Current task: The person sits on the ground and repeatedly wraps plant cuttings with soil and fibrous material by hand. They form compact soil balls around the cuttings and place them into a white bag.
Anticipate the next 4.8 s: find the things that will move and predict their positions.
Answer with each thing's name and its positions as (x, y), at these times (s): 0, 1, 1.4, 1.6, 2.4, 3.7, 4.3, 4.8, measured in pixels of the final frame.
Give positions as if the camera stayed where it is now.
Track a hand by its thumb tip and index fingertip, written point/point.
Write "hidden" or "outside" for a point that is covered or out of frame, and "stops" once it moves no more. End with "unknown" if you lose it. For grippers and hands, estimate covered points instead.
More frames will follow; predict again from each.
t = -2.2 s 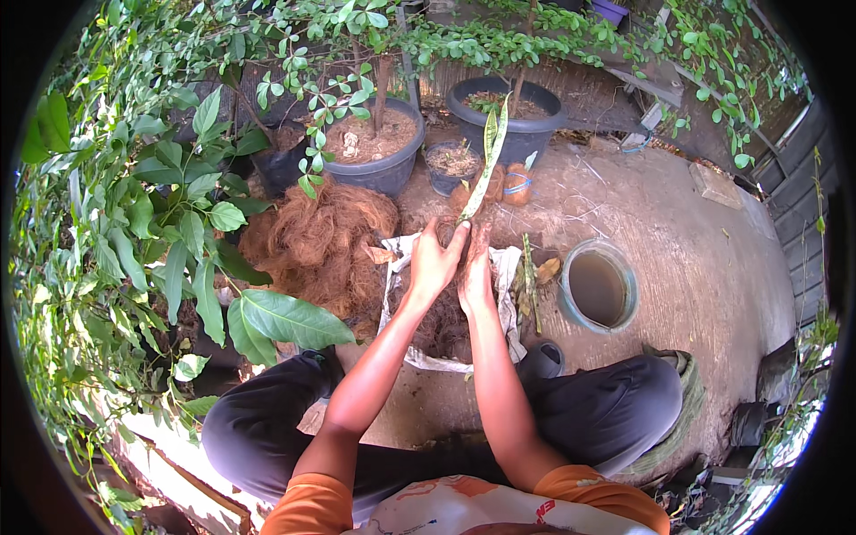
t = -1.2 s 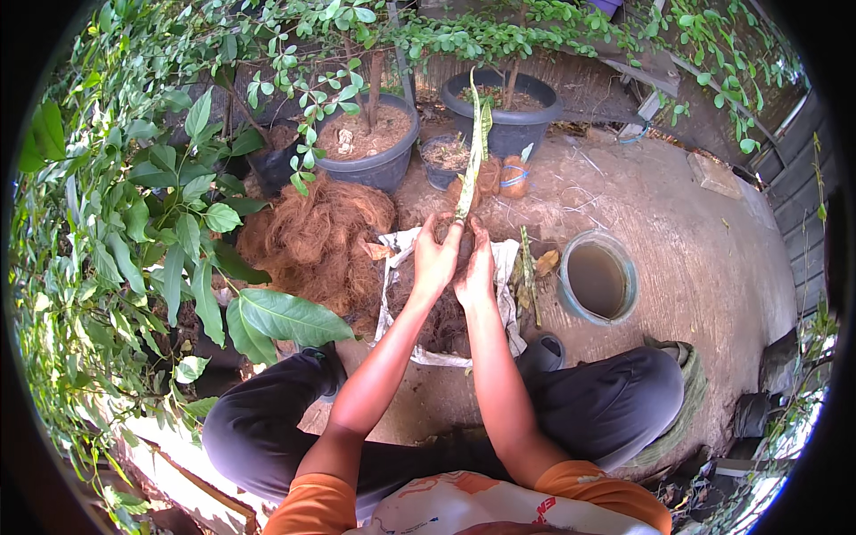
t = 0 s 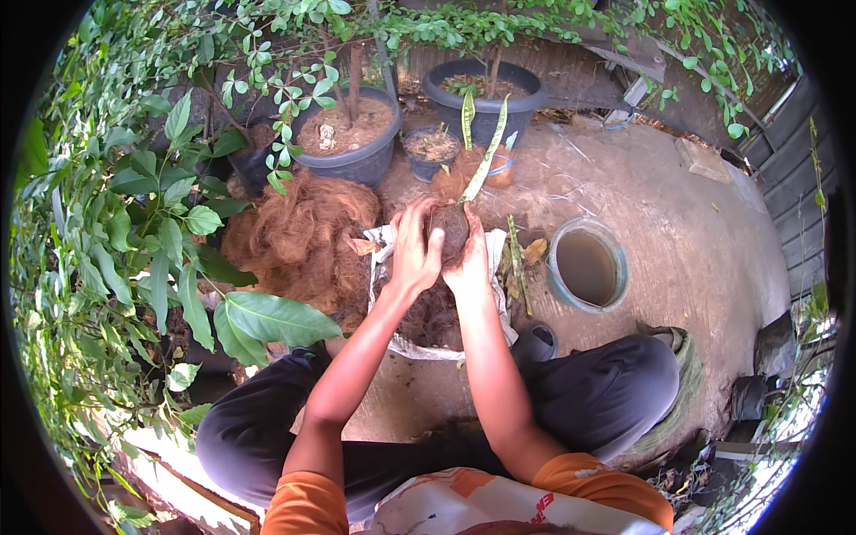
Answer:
soil ball with snake plant cutting: (451, 229) (439, 237) (429, 234) (429, 232) (449, 229) (451, 233) (446, 243) (444, 256)
left hand: (447, 227)/(437, 202) (424, 214)/(426, 204) (409, 197)/(422, 191) (409, 194)/(417, 195) (456, 224)/(443, 198) (453, 230)/(450, 209) (451, 244)/(454, 239) (455, 255)/(457, 243)
right hand: (471, 213)/(453, 204) (466, 210)/(446, 196) (448, 206)/(439, 187) (445, 208)/(426, 195) (478, 212)/(448, 199) (472, 208)/(453, 196) (461, 222)/(449, 220) (459, 236)/(444, 229)

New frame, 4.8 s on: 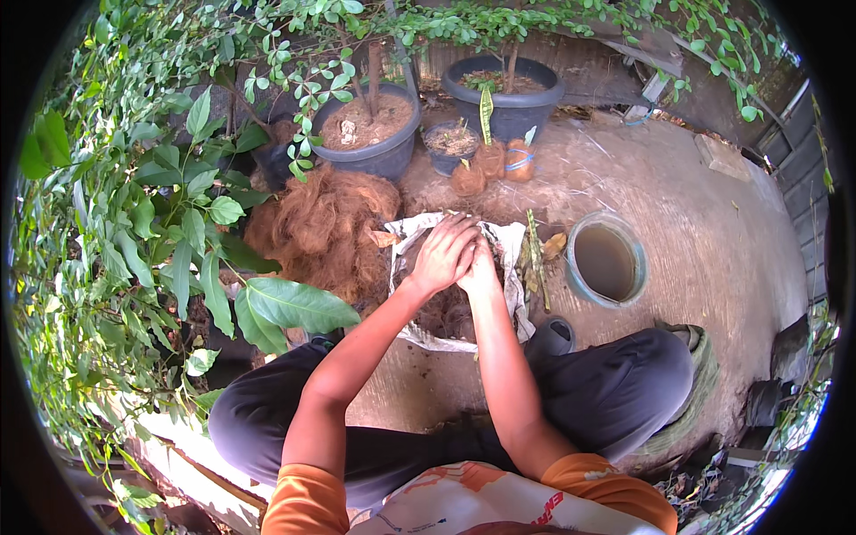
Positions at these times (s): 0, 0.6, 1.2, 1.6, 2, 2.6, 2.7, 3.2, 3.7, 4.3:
soil ball with snake plant cutting: (460, 247) (452, 262) (429, 247) (460, 249) (486, 241) (492, 235) (496, 227) (489, 231) (482, 214) (484, 220)
left hand: (470, 246)/(472, 234) (466, 258)/(468, 249) (446, 277)/(450, 247) (475, 264)/(476, 250) (492, 254)/(507, 234) (510, 241)/(515, 194) (499, 195)/(494, 167) (506, 210)/(501, 209) (463, 159)/(483, 170) (501, 241)/(503, 199)
right hand: (474, 228)/(460, 221) (460, 237)/(442, 231) (441, 222)/(419, 218) (474, 225)/(461, 222) (497, 223)/(473, 211) (512, 212)/(494, 201) (507, 204)/(493, 193) (534, 200)/(511, 178) (513, 193)/(492, 182) (510, 211)/(489, 196)

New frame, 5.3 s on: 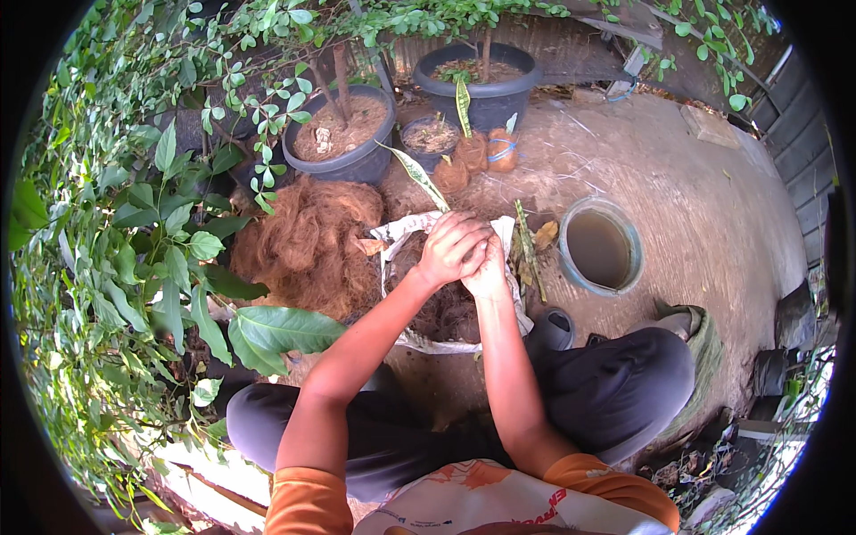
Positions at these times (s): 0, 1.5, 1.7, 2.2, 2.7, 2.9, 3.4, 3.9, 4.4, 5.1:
soil ball with snake plant cutting: (465, 243) (413, 204) (388, 192) (374, 195) (377, 199) (385, 197) (360, 220) stops
left hand: (483, 244)/(486, 231) (392, 179)/(409, 175) (362, 178)/(373, 172) (351, 176)/(362, 170) (354, 181)/(366, 175) (358, 181)/(370, 174) (345, 199)/(357, 193) (333, 208)/(348, 200) stops
right hand: (483, 228)/(469, 219) (518, 196)/(498, 188) (483, 221)/(482, 221) (472, 279)/(484, 252) (475, 267)/(489, 253) (475, 272)/(487, 253) (467, 259)/(474, 248) (464, 261)/(471, 251) (462, 268)/(471, 255) (471, 259)/(475, 249)

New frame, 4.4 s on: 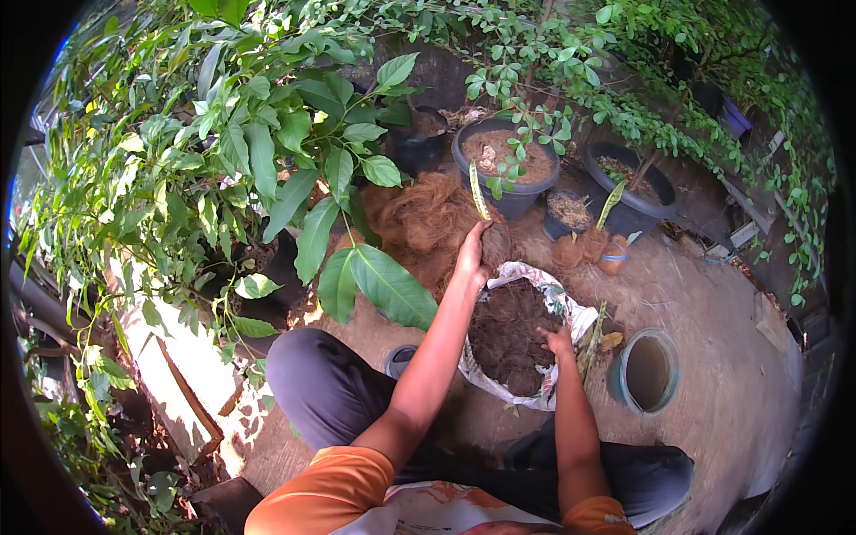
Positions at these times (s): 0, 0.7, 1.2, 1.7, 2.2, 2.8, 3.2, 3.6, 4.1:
soil ball with snake plant cutting: (495, 243) (501, 245) (508, 255) (512, 264) (520, 278) (522, 283) (522, 283) (523, 284) (525, 290)
small clump of dark soil: hidden hidden hidden hidden hidden hidden (556, 333) (562, 323) (570, 295)
left hand: (490, 221)/(505, 223) (494, 222)/(508, 224) (497, 230)/(509, 235) (509, 237)/(521, 241) (521, 249)/(531, 257) (523, 256)/(534, 263) (522, 255)/(532, 261) (523, 256)/(535, 263) (523, 253)/(541, 268)
right hand: (538, 329)/(549, 323) (550, 327)/(556, 321) (539, 332)/(548, 330) (538, 337)/(545, 336) (550, 329)/(550, 324) (557, 322)/(560, 315) (544, 343)/(559, 323) (556, 323)/(558, 313) (569, 304)/(569, 285)

